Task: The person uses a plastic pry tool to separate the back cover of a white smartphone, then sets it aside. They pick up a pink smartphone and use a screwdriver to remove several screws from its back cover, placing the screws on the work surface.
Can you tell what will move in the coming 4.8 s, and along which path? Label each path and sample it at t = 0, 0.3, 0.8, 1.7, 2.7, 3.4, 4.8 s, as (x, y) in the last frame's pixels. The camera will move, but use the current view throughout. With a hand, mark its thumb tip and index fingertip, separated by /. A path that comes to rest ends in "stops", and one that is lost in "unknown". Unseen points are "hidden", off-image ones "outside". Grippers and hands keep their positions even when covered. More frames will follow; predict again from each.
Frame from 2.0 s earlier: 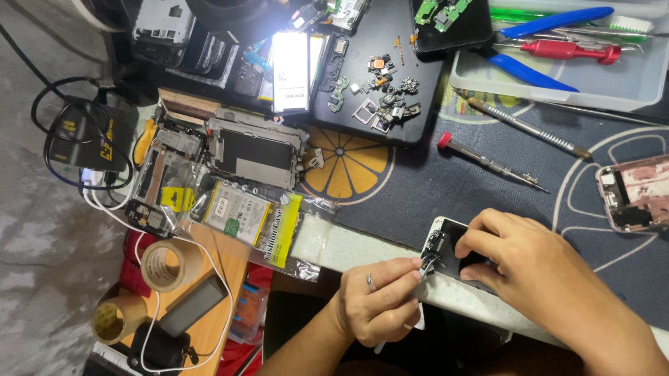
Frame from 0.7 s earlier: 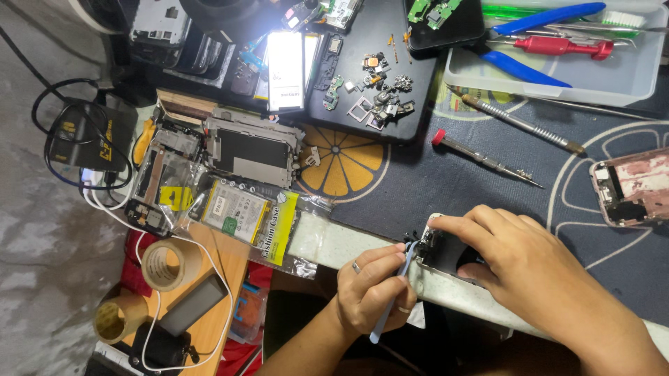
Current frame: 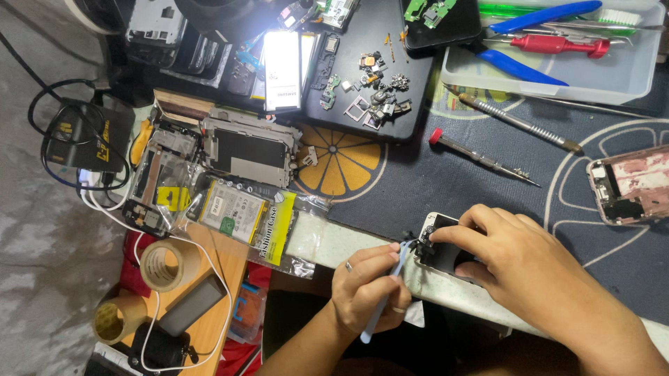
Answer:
white smartphone screen assembly: (454, 249) (455, 250) (448, 238) (439, 240) (452, 254) (491, 251) (480, 195)
light blue curved tweezers: (386, 290) (377, 287) (384, 290) (393, 266) (391, 270) (354, 250) (352, 260)
left hand: (404, 274)/(394, 275) (396, 269)/(385, 273) (407, 277)/(392, 276) (405, 265)/(387, 271) (403, 266)/(384, 274) (370, 237)/(369, 225) (369, 255)/(371, 240)
right hand: (462, 279)/(437, 239) (462, 281)/(437, 241) (452, 267)/(438, 232) (434, 244)/(428, 221) (488, 216)/(449, 193) (587, 225)/(591, 201) (518, 200)/(496, 182)

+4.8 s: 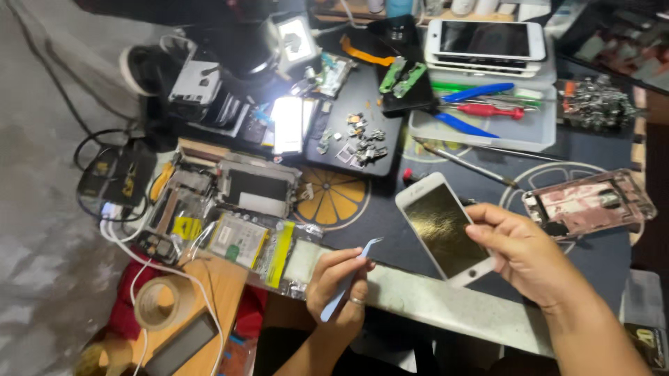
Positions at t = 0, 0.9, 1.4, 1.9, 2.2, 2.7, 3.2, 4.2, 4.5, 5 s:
white smartphone screen assembly: (444, 230) (454, 221) (457, 220) (483, 208) (476, 204) (369, 210) (229, 199) (263, 195) (261, 200) (261, 200)
light blue curved tweezers: (348, 280) (353, 284) (351, 288) (380, 291) (390, 267) hidden hidden hidden hidden hidden
left hand: (362, 276)/(363, 261) (364, 276)/(367, 260) (366, 280)/(364, 263) (388, 295)/(388, 278) (396, 283)/(392, 276) (398, 288)/(402, 279) (403, 287)/(405, 278) (403, 294)/(406, 284) (407, 288)/(409, 281) (405, 292)/(407, 286)
right hand: (473, 233)/(456, 221) (467, 236)/(464, 205) (470, 232)/(474, 216) (497, 215)/(499, 195) (493, 200)/(474, 173) (385, 235)/(381, 203) (246, 227)/(239, 196) (307, 209)/(310, 203) (303, 209)/(309, 212) (312, 204)/(318, 202)

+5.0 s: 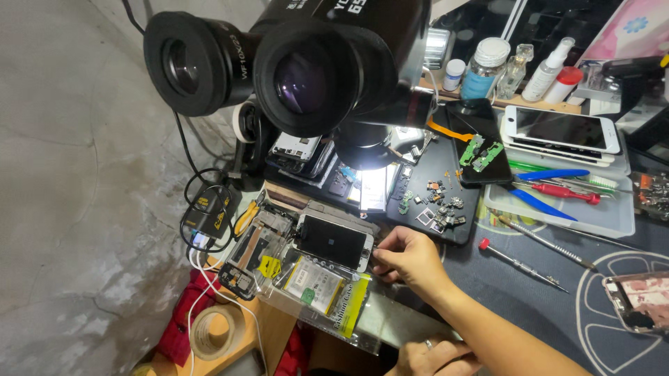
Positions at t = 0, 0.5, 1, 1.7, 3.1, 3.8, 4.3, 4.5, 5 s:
light blue curved tweezers: hidden hidden hidden (455, 328) (446, 309) (441, 298) (450, 302) stops
pink smartphone back housing: (642, 302) (642, 302) (642, 302) (642, 302) (597, 310) (485, 327) (499, 340) stops
left hand: (471, 356)/(475, 350) (472, 358)/(473, 355) (468, 360)/(474, 353) (476, 329)/(473, 320) (464, 305)/(472, 292) (458, 290)/(458, 277) (470, 299)/(464, 284) stops
right hand: (376, 250)/(381, 249) (380, 246)/(374, 238) (386, 246)/(379, 238) outside/(411, 348) outside (550, 339)/(535, 313) (567, 334)/(534, 306) stops

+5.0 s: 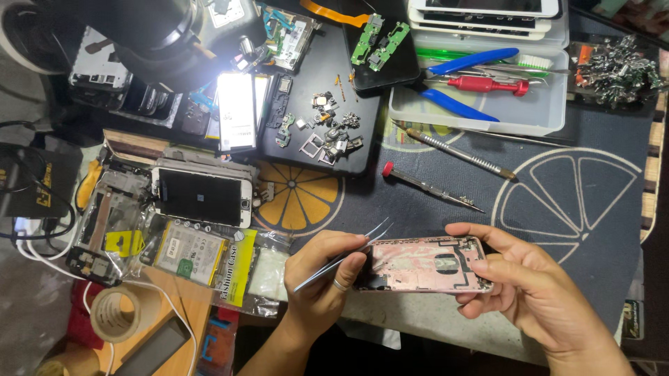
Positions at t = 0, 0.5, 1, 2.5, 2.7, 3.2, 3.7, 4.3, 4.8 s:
light blue curved tweezers: (337, 259) (337, 261) (336, 261) hidden (469, 166) stops
pink smartphone back housing: (423, 265) (423, 266) (422, 268) (455, 276) (444, 267) (449, 248) (435, 246) (438, 246) (436, 238)
precision screwdriver with red cap: (432, 190) (432, 190) (432, 190) (432, 190) (442, 198) (381, 208) (378, 225) (374, 251) (411, 229)
left hand: (362, 257)/(358, 238) (363, 257)/(358, 240) (360, 259)/(356, 242) (447, 188)/(446, 180) (425, 207)/(415, 196) (363, 223)/(369, 210) (386, 252)/(384, 237) (389, 258)/(342, 244) (428, 236)/(415, 233)
right hand: (478, 261)/(449, 231) (480, 259)/(450, 233) (480, 259)/(447, 233) (495, 258)/(478, 255) (471, 255)/(485, 242) (467, 256)/(491, 212) (459, 264)/(459, 226) (467, 274)/(458, 229) (467, 262)/(465, 216)

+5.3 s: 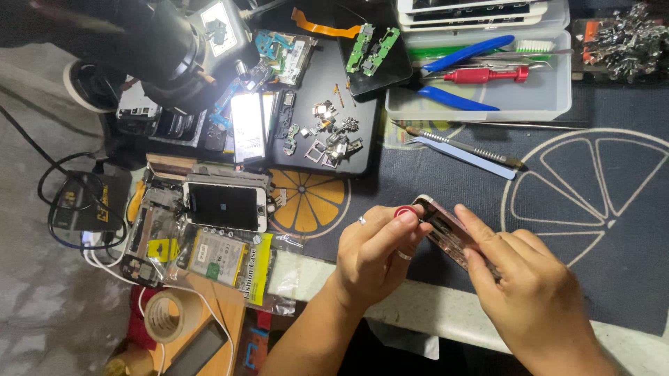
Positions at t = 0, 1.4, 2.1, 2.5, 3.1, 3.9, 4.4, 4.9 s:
precision screwdriver with red cap: (408, 217) (430, 218) (404, 212) (413, 215) (417, 216) (429, 214) (425, 214) (448, 215)
left hand: (423, 224)/(406, 217) (427, 234)/(429, 218) (410, 219)/(404, 209) (418, 228)/(415, 215) (420, 229)/(417, 216) (420, 229)/(431, 211) (425, 226)/(425, 214) (438, 237)/(452, 219)
right hand: (469, 255)/(461, 208) (472, 258)/(454, 215) (465, 260)/(453, 213) (465, 261)/(453, 214) (464, 262)/(452, 216) (471, 265)/(451, 217) (469, 264)/(451, 216) (459, 263)/(459, 230)

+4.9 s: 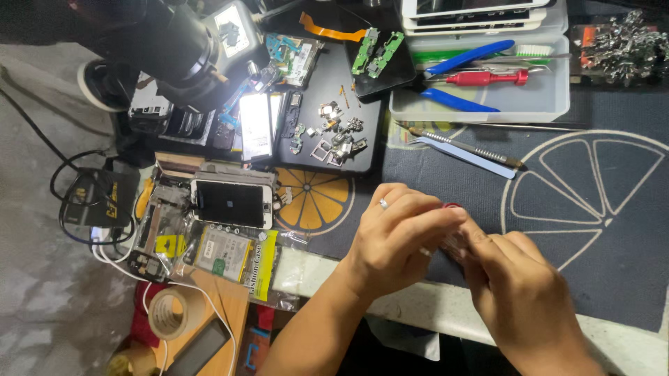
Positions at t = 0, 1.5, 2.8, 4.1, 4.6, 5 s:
precision screwdriver with red cap: (451, 209) (434, 205) (426, 205) (421, 198) (418, 195) (425, 195)
left hand: (440, 230)/(454, 211) (434, 217)/(431, 204) (444, 222)/(440, 202) (432, 216)/(433, 198) (436, 216)/(429, 193) (425, 216)/(423, 191)
right hand: (462, 258)/(461, 226) (469, 256)/(457, 209) stops

